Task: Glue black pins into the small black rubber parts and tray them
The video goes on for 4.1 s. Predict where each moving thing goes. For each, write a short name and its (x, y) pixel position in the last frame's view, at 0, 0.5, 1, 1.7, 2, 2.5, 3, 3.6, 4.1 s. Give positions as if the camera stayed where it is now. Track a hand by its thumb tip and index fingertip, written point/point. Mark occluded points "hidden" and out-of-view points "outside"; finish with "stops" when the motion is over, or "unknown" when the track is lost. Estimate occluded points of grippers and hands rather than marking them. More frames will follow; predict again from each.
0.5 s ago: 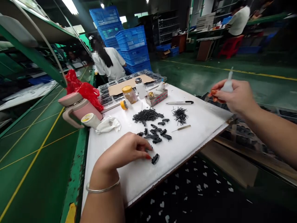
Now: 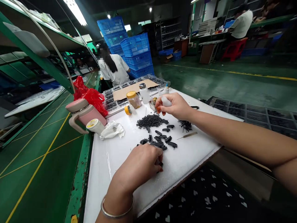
small white glue bottle: (166, 102) (164, 103) (161, 109) (158, 115) (158, 117) (157, 108) (160, 109) (164, 104) (163, 106)
curved black rubber part: (159, 161) (158, 154) (149, 138) (148, 127) (146, 126) (139, 125) stops
left hand: (159, 169)/(159, 165) (156, 154)/(159, 156) (148, 133)/(148, 136) (147, 126)/(147, 124) (150, 128)/(148, 125) (143, 126)/(141, 125) stops
right hand: (158, 110)/(157, 109) (157, 110)/(156, 109) (155, 117)/(154, 117) (151, 124)/(151, 122) (152, 124)/(151, 123) (156, 107)/(150, 103) (155, 113)/(156, 108) (158, 109)/(159, 105) (158, 111)/(158, 107)

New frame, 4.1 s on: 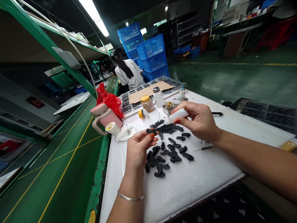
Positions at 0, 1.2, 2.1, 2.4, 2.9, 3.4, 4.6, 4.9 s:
small white glue bottle: (178, 115) (178, 115) (177, 112) (177, 113) (177, 113) (177, 113) (181, 102) (180, 110)
right hand: (173, 121)/(173, 115) (172, 120)/(173, 115) (174, 118)/(174, 115) (173, 119)/(174, 115) (172, 119)/(175, 115) (172, 119)/(174, 115) (181, 101)/(183, 106) (172, 119)/(174, 108)

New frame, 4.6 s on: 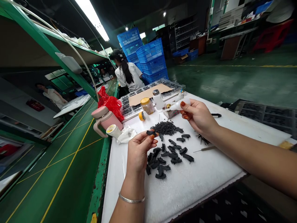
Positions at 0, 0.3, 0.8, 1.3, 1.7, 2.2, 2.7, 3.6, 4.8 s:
small white glue bottle: (181, 105) (179, 112) (170, 130) (172, 126) (174, 122) (171, 125) (179, 113) (146, 134) (158, 120)
curved black rubber part: (151, 133) (152, 133) (154, 134) (158, 130) (160, 129) (159, 133) (152, 130) (102, 134) (140, 132)
left hand: (155, 135)/(154, 132) (156, 136)/(154, 131) (159, 135)/(153, 132) (160, 133)/(159, 127) (157, 133)/(156, 128) (162, 135)/(160, 132) (153, 133)/(150, 130) (108, 135)/(104, 134) (143, 134)/(142, 132)
right hand: (180, 103)/(182, 108) (172, 121)/(174, 110) (159, 138)/(157, 134) (160, 130)/(159, 129) (163, 130)/(164, 129) (161, 135)/(164, 135) (169, 118)/(171, 119) (149, 137)/(147, 139) (148, 131)/(150, 128)

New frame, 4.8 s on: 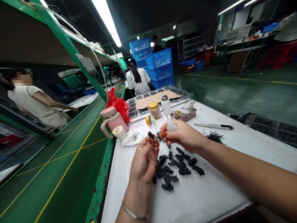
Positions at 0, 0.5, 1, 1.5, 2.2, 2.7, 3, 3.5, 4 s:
small white glue bottle: (171, 126) (174, 124) (175, 125) (176, 134) (172, 138) (171, 128) (171, 131) (173, 123) (170, 127)
curved black rubber part: (151, 136) (154, 137) (154, 136) (156, 136) (158, 136) (159, 137) (158, 137) hidden hidden
left hand: (154, 138)/(152, 136) (157, 139)/(156, 138) (156, 139)/(156, 138) (158, 139)/(158, 137) (163, 141)/(158, 140) (162, 141)/(160, 140) (161, 141)/(160, 140) (150, 136)/(150, 134) (153, 135)/(153, 135)
right hand: (160, 136)/(162, 133) (162, 131)/(164, 131) (162, 130)/(165, 132) (166, 136)/(166, 136) (168, 137)/(165, 139) (161, 139)/(160, 135) (160, 140)/(160, 139) (162, 131)/(165, 129) (162, 132)/(164, 133)

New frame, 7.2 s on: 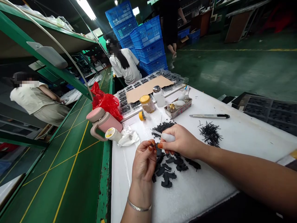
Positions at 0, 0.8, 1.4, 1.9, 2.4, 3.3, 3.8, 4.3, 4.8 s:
small white glue bottle: (167, 137) (168, 150) (170, 143) (169, 139) (169, 137) (169, 138) (169, 139) stops
right hand: (157, 148)/(165, 149) (167, 148)/(165, 150) (163, 146)/(165, 149) (157, 150)/(165, 151) (160, 149)/(165, 151) (159, 150)/(165, 151) (158, 150)/(166, 153) (160, 148)/(167, 153) (162, 148)/(169, 154)

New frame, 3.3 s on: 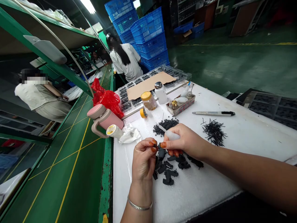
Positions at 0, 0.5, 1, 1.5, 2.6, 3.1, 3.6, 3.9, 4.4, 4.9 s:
left hand: (157, 148)/(151, 145) (157, 148)/(151, 145) (158, 147)/(151, 145) (158, 148)/(152, 145) (158, 145)/(156, 145) (163, 150)/(159, 150) (158, 147)/(157, 148) (160, 149)/(158, 149) (160, 145)/(158, 145) (159, 144)/(153, 140)
right hand: (160, 147)/(167, 148) (160, 148)/(168, 151) (162, 146)/(169, 151) (164, 146)/(171, 152) (167, 145)/(173, 149) (167, 145)/(174, 148) (160, 151)/(167, 150) (162, 152)/(169, 151) (160, 148)/(167, 148) (158, 147)/(162, 145)

